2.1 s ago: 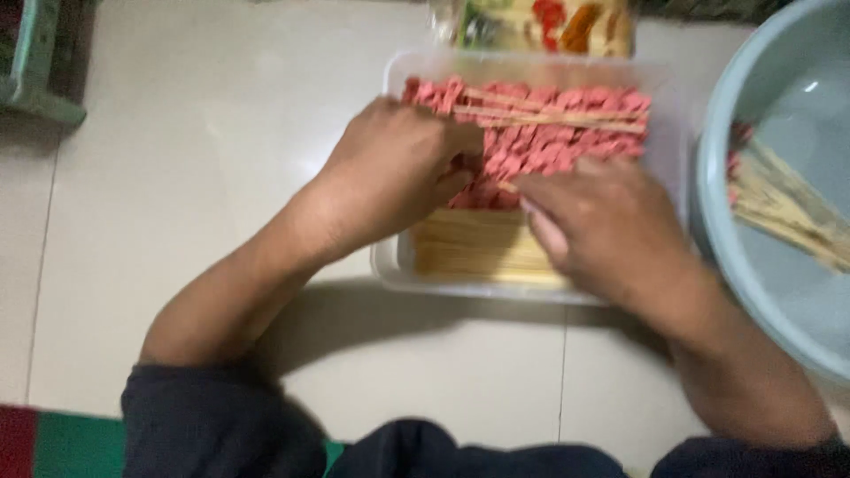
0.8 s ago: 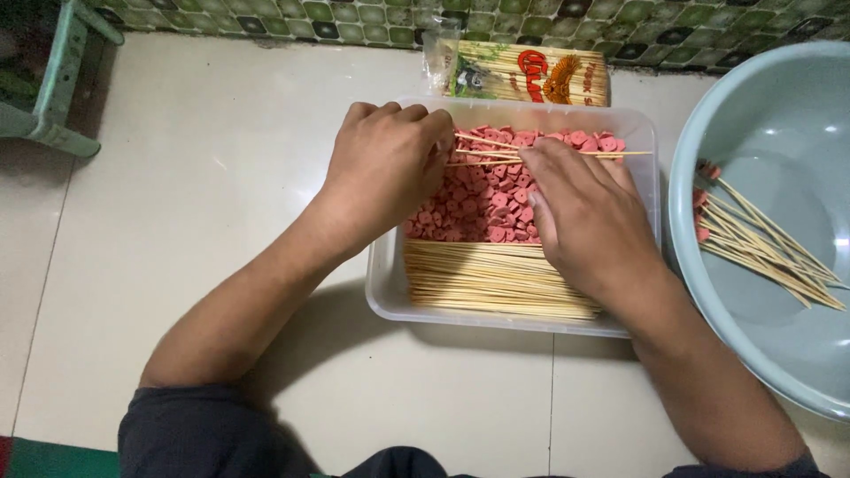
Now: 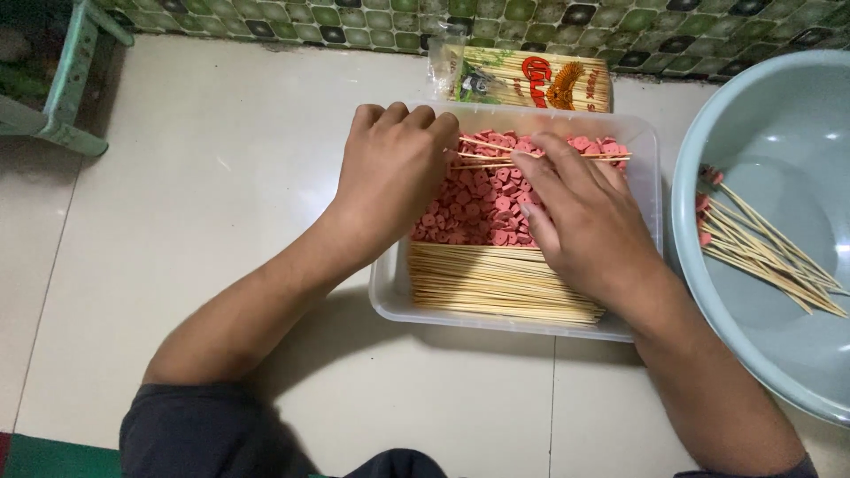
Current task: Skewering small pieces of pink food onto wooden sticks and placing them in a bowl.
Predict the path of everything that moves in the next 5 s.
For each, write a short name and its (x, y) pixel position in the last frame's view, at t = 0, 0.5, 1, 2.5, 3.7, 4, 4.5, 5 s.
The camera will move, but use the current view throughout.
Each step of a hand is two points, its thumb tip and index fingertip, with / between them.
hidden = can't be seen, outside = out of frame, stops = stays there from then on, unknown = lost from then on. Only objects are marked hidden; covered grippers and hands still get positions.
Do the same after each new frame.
wooden skewer: hidden hidden hidden (544, 259) (540, 243) (545, 237) (554, 227) (571, 222)
left hand: (443, 141)/(435, 138) (471, 260)/(469, 241) (449, 252)/(456, 242) (448, 235)/(454, 210) (445, 183)/(434, 181) (451, 187)/(449, 184) (443, 182)/(440, 193) (458, 194)/(443, 184)
right hand: (532, 207)/(519, 148) (541, 268)/(520, 240) (531, 273)/(536, 274) (511, 256)/(504, 238) (533, 238)/(529, 224) (537, 233)/(533, 215) (536, 225)/(528, 200) (536, 220)/(521, 195)

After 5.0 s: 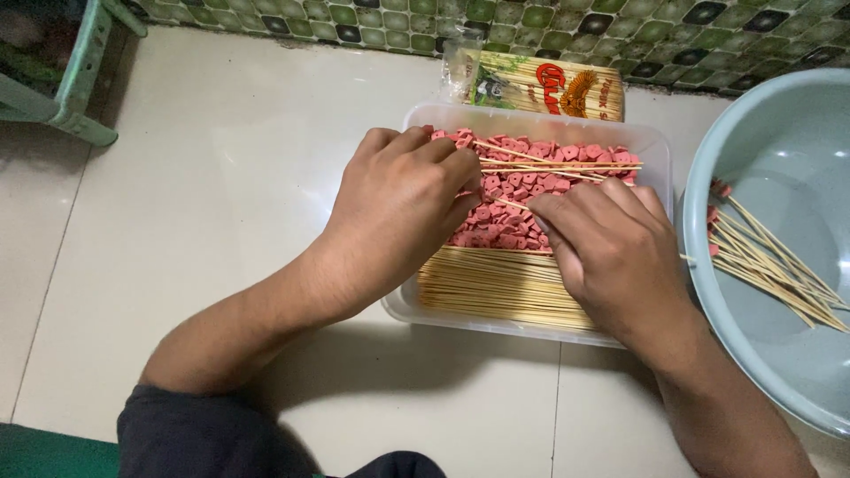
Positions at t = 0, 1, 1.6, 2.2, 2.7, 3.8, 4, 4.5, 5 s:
wooden skewer: (584, 228) (559, 164) (554, 169) (562, 170) stops
left hand: (471, 197)/(456, 187) (455, 154)/(446, 152) (461, 165)/(455, 144) (460, 246)/(464, 234) (473, 257)/(474, 246) (464, 248)/(471, 241) (464, 252)/(469, 242) (474, 250)/(477, 225) (468, 235)/(467, 230)
right hand: (549, 226)/(535, 200) (554, 218)/(555, 161) (545, 223)/(547, 165) (562, 240)/(551, 215) (552, 271)/(554, 265) (532, 276)/(529, 269) (527, 276)/(529, 269) (538, 266)/(531, 257) (537, 266)/(527, 251)

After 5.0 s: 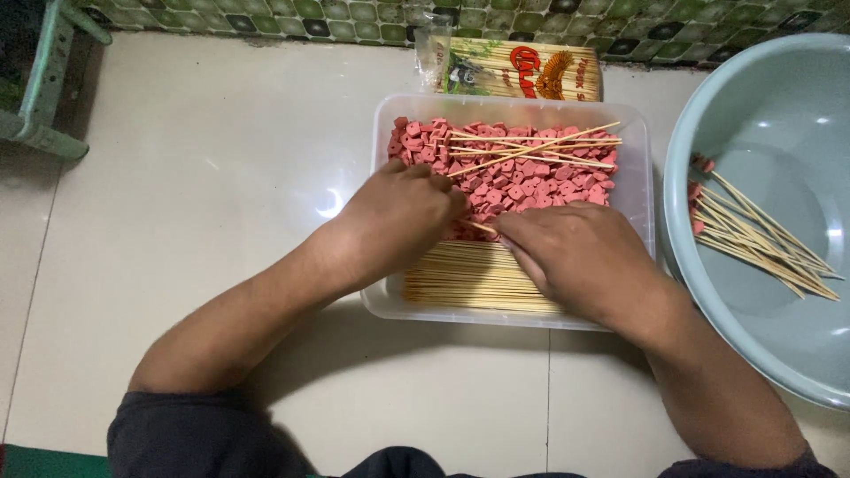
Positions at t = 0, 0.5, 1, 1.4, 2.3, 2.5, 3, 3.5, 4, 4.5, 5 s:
wooden skewer: (542, 247) (547, 250) (546, 246) (545, 243) (550, 233) (552, 233) (563, 217) (549, 160) (535, 148) hidden hidden
left hand: (448, 221)/(447, 217) (424, 220)/(436, 214) (435, 225)/(440, 214) (448, 199)/(444, 191) (437, 201)/(448, 185) (440, 203)/(447, 190) (435, 194)/(435, 191) (432, 164)/(430, 161) (427, 141)/(416, 138) (463, 209)/(450, 195) (446, 196)/(427, 178)
right hand: (517, 247)/(506, 233) (530, 249)/(529, 248) (537, 248)/(525, 238) (532, 241)/(513, 210) (535, 231)/(514, 198) (537, 230)/(514, 198) (529, 213)/(512, 190) (535, 203)/(525, 153) (522, 215)/(515, 161) (526, 217)/(524, 166) (522, 216)/(521, 171)

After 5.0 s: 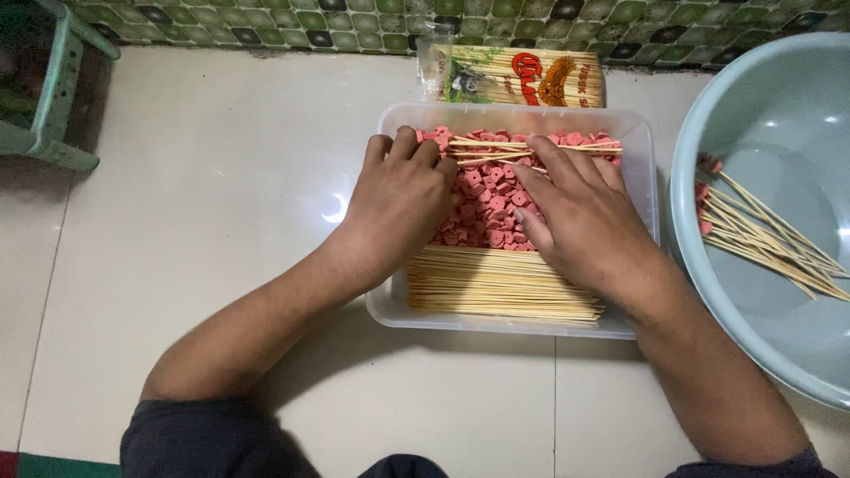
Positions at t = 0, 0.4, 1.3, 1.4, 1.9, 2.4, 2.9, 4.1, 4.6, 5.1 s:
left hand: (449, 194)/(430, 178) (456, 199)/(445, 175) (455, 242)/(451, 233) (454, 252)/(447, 242) (449, 252)/(455, 241) (455, 248)/(460, 235) (454, 222)/(450, 217) (415, 210)/(420, 206) (443, 232)/(446, 219) (449, 212)/(463, 186)
right hand: (524, 213)/(523, 169) (520, 210)/(516, 167) (529, 241)/(527, 236) (523, 253)/(526, 255) (511, 268)/(516, 264) (504, 267)/(510, 257) (513, 253)/(504, 234) (521, 253)/(512, 242) (529, 251)/(517, 240) (526, 244)/(522, 226)

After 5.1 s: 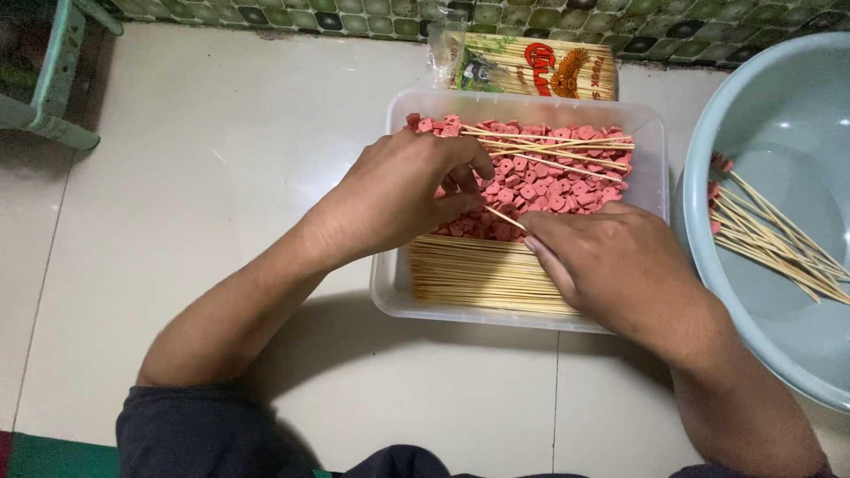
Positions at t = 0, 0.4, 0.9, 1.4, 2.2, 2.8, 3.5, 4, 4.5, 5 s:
wooden skewer: (558, 248) (561, 247) (571, 245) (590, 236) (568, 145) (555, 140) (547, 142) hidden hidden hidden
bunch of skewers with pink pieces: (545, 146) (545, 146) (545, 146) (545, 146) (545, 146) (545, 146) (545, 146) (540, 153) (533, 156) (535, 172)
left hand: (463, 205)/(478, 179) (469, 205)/(485, 169) (466, 211)/(494, 169) (462, 202)/(491, 174) (457, 140)/(463, 124) (456, 135)/(457, 125) (440, 136)/(465, 111) (477, 171)/(493, 143) (452, 167)/(476, 141) (465, 183)/(474, 152)
right hand: (540, 240)/(536, 222) (537, 239)/(535, 220) (545, 239)/(534, 221) (534, 225)/(523, 208) (547, 196)/(547, 140) (537, 205)/(533, 143) (530, 210)/(523, 160) (545, 184)/(537, 145) (550, 203)/(538, 153) (557, 197)/(551, 153)

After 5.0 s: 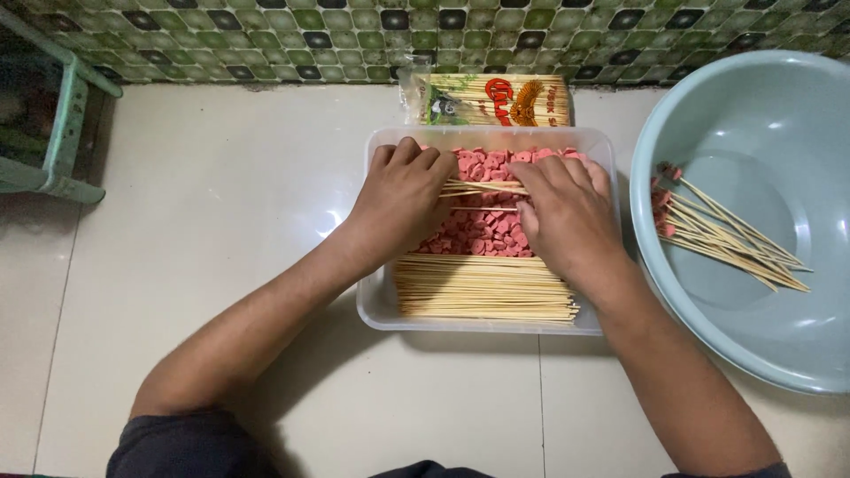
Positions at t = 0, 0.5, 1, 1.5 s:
bunch of skewers with pink pieces: (502, 189) (500, 206) (506, 207) (512, 200)
left hand: (438, 202)/(444, 174) (441, 219)/(448, 188) stops
right hand: (524, 209)/(513, 171) (524, 218)/(522, 205) (527, 215)/(527, 203) (537, 212)/(527, 189)

